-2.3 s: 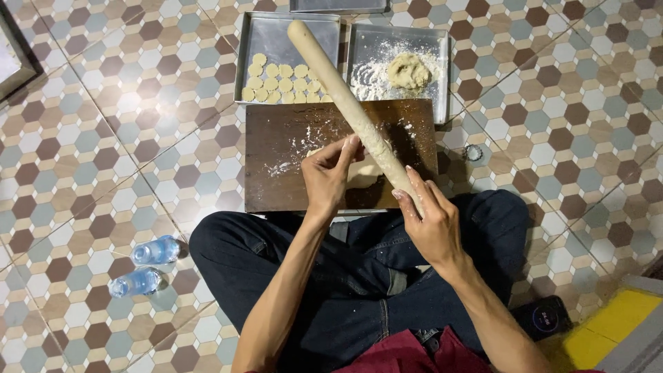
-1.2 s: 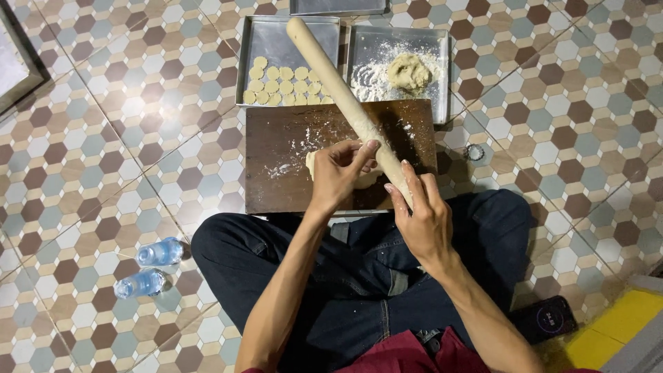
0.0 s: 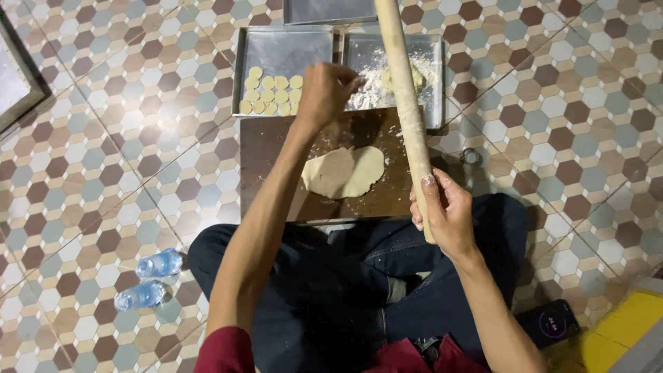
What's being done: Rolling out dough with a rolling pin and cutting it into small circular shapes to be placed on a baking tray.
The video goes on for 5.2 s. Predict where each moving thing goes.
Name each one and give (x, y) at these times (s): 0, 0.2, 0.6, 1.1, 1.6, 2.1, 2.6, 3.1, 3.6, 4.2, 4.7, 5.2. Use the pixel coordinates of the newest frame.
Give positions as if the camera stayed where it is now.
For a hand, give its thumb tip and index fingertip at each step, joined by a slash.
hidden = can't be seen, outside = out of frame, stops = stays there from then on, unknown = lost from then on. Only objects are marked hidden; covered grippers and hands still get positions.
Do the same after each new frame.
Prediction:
wooden rolling pin: (409, 114) (420, 106) (430, 103) (404, 105) (421, 63) (414, 57) (397, 82) (420, 71) (377, 101) (306, 182) (288, 190) (395, 181)
left hand: (360, 77)/(359, 76) (364, 66)/(367, 76) (402, 68)/(406, 68) (410, 116)/(422, 122) (425, 54)/(433, 66) (422, 50)/(425, 68) (391, 31)/(392, 44) (363, 25)/(371, 49) (303, 34)/(303, 36) (299, 153)/(288, 167) (308, 163)/(301, 178) (324, 145)/(317, 155)
right hand: (423, 180)/(412, 170) (433, 176)/(423, 166) (441, 172)/(431, 161) (431, 155)/(402, 183) (429, 136)/(432, 123) (429, 120)/(444, 103) (416, 132)/(418, 133) (421, 144)/(436, 131) (408, 170)/(415, 152) (368, 205)/(363, 190) (353, 206)/(350, 195) (416, 191)/(412, 174)

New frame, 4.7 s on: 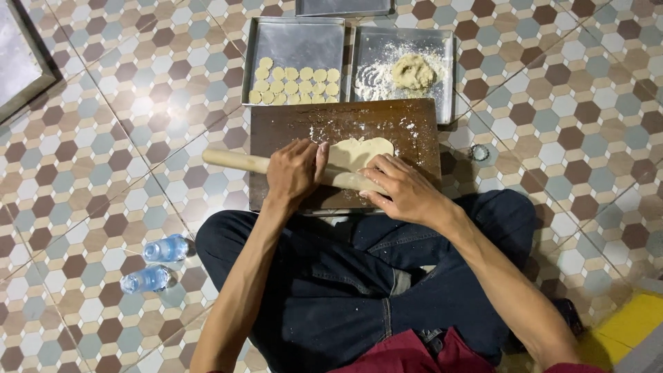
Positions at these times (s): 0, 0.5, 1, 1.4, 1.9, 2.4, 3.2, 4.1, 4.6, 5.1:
wooden rolling pin: (302, 173) (409, 167) (409, 181) (405, 165) (414, 177) (412, 160) (410, 165) (402, 123) (404, 152) (407, 169)
flat sheet of dough: (353, 161) (357, 160) (356, 162) (360, 163) (357, 159) (358, 160) (358, 156) (354, 145) (354, 162) (356, 155)
left hand: (323, 146)/(315, 162) (342, 127)/(332, 138) (350, 143)/(339, 141) (356, 106)/(344, 106) (350, 144)/(329, 124) (354, 113)/(340, 98) (347, 121)/(327, 105) (345, 64)/(335, 58) (336, 102)/(323, 96) (343, 152)/(323, 129)
right hand: (366, 191)/(363, 179) (429, 179)/(426, 162) (431, 186)/(436, 173) (449, 127)/(461, 119) (454, 153)/(470, 156) (462, 112)/(475, 104) (470, 125)/(472, 129) (469, 57)/(478, 56) (457, 109)/(465, 96) (452, 155)/(464, 137)

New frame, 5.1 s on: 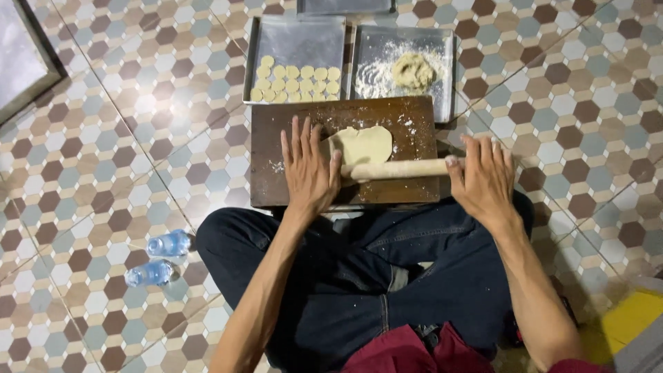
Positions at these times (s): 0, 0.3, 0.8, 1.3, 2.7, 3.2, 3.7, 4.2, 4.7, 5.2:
wooden rolling pin: (404, 169) (404, 143) (406, 151) (415, 166) (407, 162) (401, 117) (402, 166) (400, 127) (397, 116) (394, 107)
flat sheet of dough: (353, 153) (358, 147) (357, 150) (357, 149) (357, 150) (353, 143) (360, 166) (353, 134) (350, 142) (347, 144)
left hand: (340, 151)/(320, 127) (346, 96)/(326, 74) (344, 113)/(324, 95) (346, 159)/(322, 126) (343, 151)/(312, 117) (338, 57)/(321, 37) (337, 147)/(315, 107) (325, 86)/(309, 65) (339, 76)/(319, 54) (348, 67)/(334, 74)
right hand: (449, 156)/(462, 137) (455, 110)/(466, 89) (446, 127)/(464, 105) (450, 159)/(461, 130) (439, 161)/(450, 122) (442, 65)/(464, 33) (433, 165)/(446, 128) (425, 105)/(437, 78) (425, 80)/(442, 62) (420, 64)/(442, 42)

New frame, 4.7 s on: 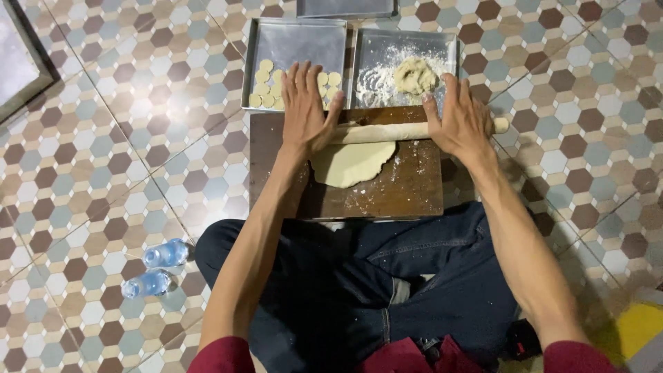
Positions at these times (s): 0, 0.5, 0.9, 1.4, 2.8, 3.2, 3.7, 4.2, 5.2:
wooden rolling pin: (400, 132) (397, 122) (393, 118) (396, 108) (384, 93) (337, 119) (336, 136) (330, 139) (327, 177)
flat sheet of dough: (351, 157) (349, 159) (347, 158) (344, 145) (362, 160) (363, 148) (363, 150) (357, 150) (360, 159)
left hand: (341, 92)/(320, 69) (350, 83)/(335, 89) (349, 112)/(332, 113) (330, 86)/(321, 104) (372, 202)/(367, 182) (381, 204)/(372, 161) (339, 87)/(328, 103) (348, 103)/(329, 73) (337, 163)/(314, 129)
right hand: (428, 95)/(445, 76) (422, 78)/(445, 56) (434, 55)/(438, 87) (458, 72)/(473, 109) (444, 124)/(459, 125) (391, 153)/(408, 149) (396, 151)/(407, 152) (400, 118)/(429, 91) (378, 167)/(408, 135)

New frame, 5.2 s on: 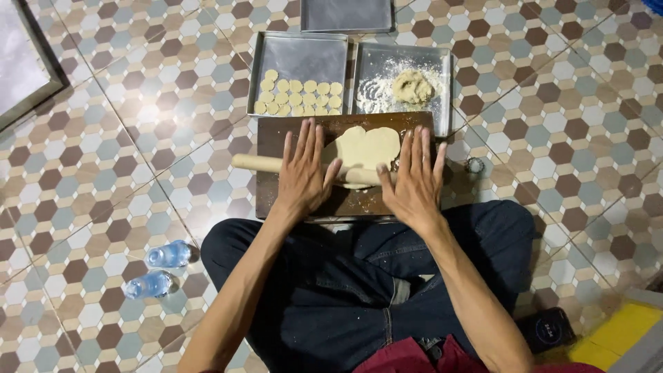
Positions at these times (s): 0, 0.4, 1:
wooden rolling pin: (331, 173) (336, 153) (331, 195)
left hand: (342, 160)/(319, 128) (349, 120)/(324, 91) (344, 201)/(317, 163)
right hand: (380, 163)/(408, 135) (387, 115)/(414, 90) (373, 201)/(399, 162)

